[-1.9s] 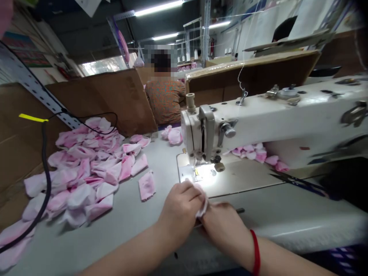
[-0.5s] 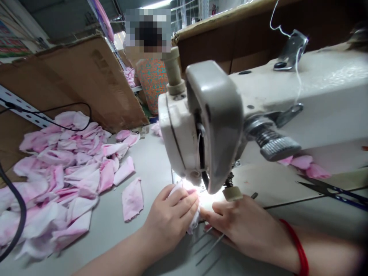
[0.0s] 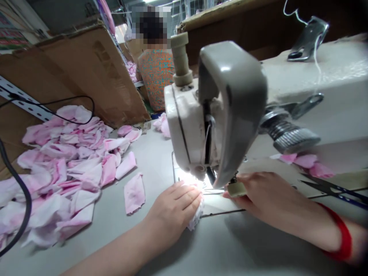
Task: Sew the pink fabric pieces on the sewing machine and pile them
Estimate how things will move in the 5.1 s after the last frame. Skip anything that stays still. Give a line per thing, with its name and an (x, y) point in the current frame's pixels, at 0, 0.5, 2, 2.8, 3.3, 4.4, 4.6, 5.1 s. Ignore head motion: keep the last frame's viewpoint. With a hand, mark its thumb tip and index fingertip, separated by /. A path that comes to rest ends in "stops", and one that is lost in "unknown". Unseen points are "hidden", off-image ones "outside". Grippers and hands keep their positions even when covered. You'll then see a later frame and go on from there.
pink fabric pouch piece: (194, 205) (195, 195) (187, 178) (182, 198) (196, 192) (196, 196) stops
metal tweezers: (221, 192) hidden (335, 185) (230, 242) (239, 174) hidden hidden hidden
small pink fabric piece: hidden hidden (292, 170) (192, 233) (212, 192) hidden hidden hidden
left hand: (197, 207)/(206, 198) (193, 192)/(199, 187) (201, 220)/(219, 205) (196, 241)/(189, 222) (194, 200)/(198, 194) (190, 187)/(195, 188) (190, 190)/(198, 189) (194, 192)/(200, 188)
right hand: (228, 193)/(235, 197) (223, 177)/(227, 182) (352, 193)/(329, 187) (231, 255)/(219, 241) (236, 176)/(242, 186) (221, 174)/(229, 186) (221, 173)/(228, 186) (223, 173)/(232, 187)

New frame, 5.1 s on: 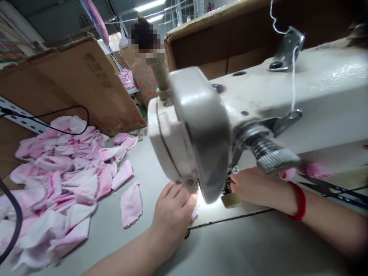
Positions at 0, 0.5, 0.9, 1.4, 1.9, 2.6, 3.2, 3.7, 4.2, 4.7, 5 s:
pink fabric pouch piece: (194, 207) (191, 200) (183, 184) (188, 198) (192, 195) (192, 202) (192, 204) (194, 203) (189, 191) (190, 203) (192, 198)
left hand: (192, 201)/(198, 196) (192, 202)/(199, 199) (190, 197)/(196, 192) (188, 195)/(194, 194) (188, 197)/(195, 192) (183, 194)/(187, 201) (186, 195)/(193, 198) (186, 196)/(193, 198) (193, 197)/(197, 193) (185, 197)/(194, 197) (189, 200)/(198, 196)
right hand: (221, 179)/(231, 194) (222, 183)/(226, 192) (223, 183)/(225, 190) (223, 184)/(232, 196) (221, 182)/(234, 193) (222, 184)/(228, 191) (225, 182)/(227, 190) (223, 184)/(230, 190) (222, 181)/(224, 189) (214, 203)/(216, 210) (219, 199)/(224, 205)

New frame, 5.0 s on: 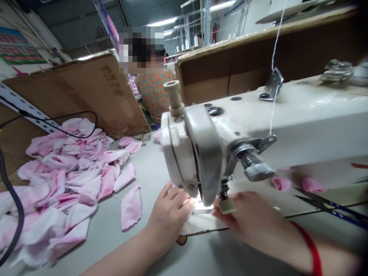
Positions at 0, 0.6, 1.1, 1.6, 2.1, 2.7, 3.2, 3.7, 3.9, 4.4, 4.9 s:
pink fabric pouch piece: (191, 204) (185, 192) (186, 192) (192, 200) (182, 194) (183, 209) (183, 209) (186, 202) (187, 204) (185, 201) (188, 202)
metal tweezers: (208, 209) hidden hidden hidden hidden (269, 261) outside (233, 189) (214, 216) (194, 233) (201, 241)
small pale pink fabric piece: hidden hidden hidden hidden hidden outside outside (206, 210) (194, 229) (179, 243) (182, 251)
left hand: (189, 206)/(197, 203) (191, 203)/(195, 199) (191, 203)/(195, 199) (187, 206)/(198, 200) (183, 219)/(202, 209) outside/(247, 274) outside/(198, 259) (183, 209)/(190, 206) (176, 201)/(183, 200) (175, 188)/(182, 190) (188, 219)/(192, 214)
right hand: (218, 207)/(222, 213) (222, 193)/(223, 199) (222, 191)/(226, 197) (221, 190)/(224, 192) (277, 184)/(276, 177) (276, 272)/outside outside (232, 188)/(237, 196) (216, 212)/(213, 211) (201, 225)/(188, 213) (205, 232)/(199, 230)

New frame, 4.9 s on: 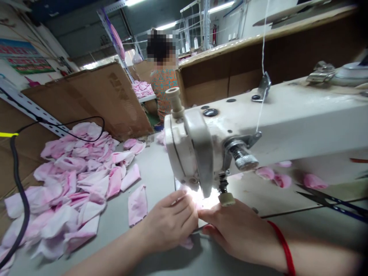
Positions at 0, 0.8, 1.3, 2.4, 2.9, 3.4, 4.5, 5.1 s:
pink fabric pouch piece: (191, 198) (195, 201) (194, 203) (186, 187) (191, 198) (194, 200) (184, 185) (185, 184)
left hand: (192, 213)/(195, 209) (189, 194)/(191, 199) (187, 196)/(195, 200) (195, 201)/(199, 196) (190, 197)/(196, 198) (194, 198)/(198, 198) stops
right hand: (208, 226)/(203, 224) (224, 189)/(231, 202) (219, 189)/(222, 197) (224, 186)/(228, 195) (223, 189)/(233, 200) (224, 191)/(231, 199) (223, 190)/(235, 199) (225, 184)/(235, 194)

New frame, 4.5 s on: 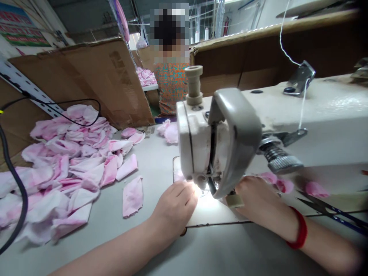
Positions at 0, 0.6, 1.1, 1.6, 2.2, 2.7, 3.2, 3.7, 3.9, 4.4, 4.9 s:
pink fabric pouch piece: (184, 181) (185, 180) (190, 199) (191, 198) (190, 206) (190, 205) (188, 206) (193, 192) (189, 193) (184, 191) (195, 200)
metal tweezers: hidden hidden (201, 205) (209, 222) (204, 243) (206, 246) (208, 244) (212, 218) (209, 218) (207, 228) (205, 240)
left hand: (193, 197)/(198, 199) (192, 195)/(195, 197) (181, 195)/(185, 200) (185, 197)/(196, 198) (187, 201)/(198, 199) (190, 201)/(199, 203) (194, 206)/(197, 207) (194, 196)/(193, 198) (186, 189)/(187, 193) (182, 187)/(187, 192) (193, 205)/(201, 204)
right hand: (223, 190)/(235, 200) (226, 184)/(235, 195) (204, 208)/(203, 209) (209, 206)/(209, 204) (204, 218)/(197, 213) (203, 222)/(191, 206) (205, 224)/(193, 212) (211, 210)/(199, 202) (216, 211)/(197, 199) (196, 203)/(188, 199) (208, 221)/(198, 216)

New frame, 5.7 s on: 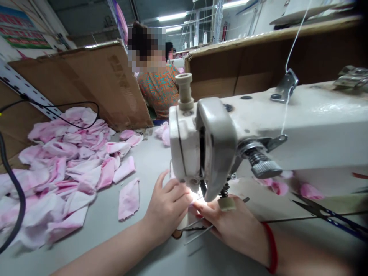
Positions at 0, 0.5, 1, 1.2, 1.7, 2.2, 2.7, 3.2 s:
pink fabric pouch piece: (192, 207) (189, 198) (181, 183) (188, 195) (189, 199) (186, 194) (183, 186) (183, 186)
metal tweezers: (205, 228) hidden hidden hidden (211, 218) (211, 197) hidden hidden
left hand: (188, 200)/(193, 201) (187, 201)/(189, 205) (180, 202)/(191, 198) (177, 196)/(187, 197) (183, 202)/(194, 204) (181, 204)/(196, 205) (187, 202)/(196, 201) (188, 203)/(197, 203)
right hand: (203, 214)/(194, 207) (218, 195)/(229, 203) (219, 191)/(227, 200) (221, 190)/(230, 195) (216, 216)/(209, 210) (221, 197)/(223, 204) (221, 194)/(229, 204) (222, 196)/(222, 197)

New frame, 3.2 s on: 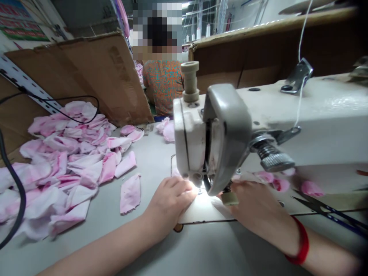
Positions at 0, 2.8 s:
pink fabric pouch piece: (184, 181) (138, 146)
flat rectangular pink fabric piece: (130, 193) (119, 207)
left hand: (189, 198)/(198, 198) (128, 221)/(129, 204)

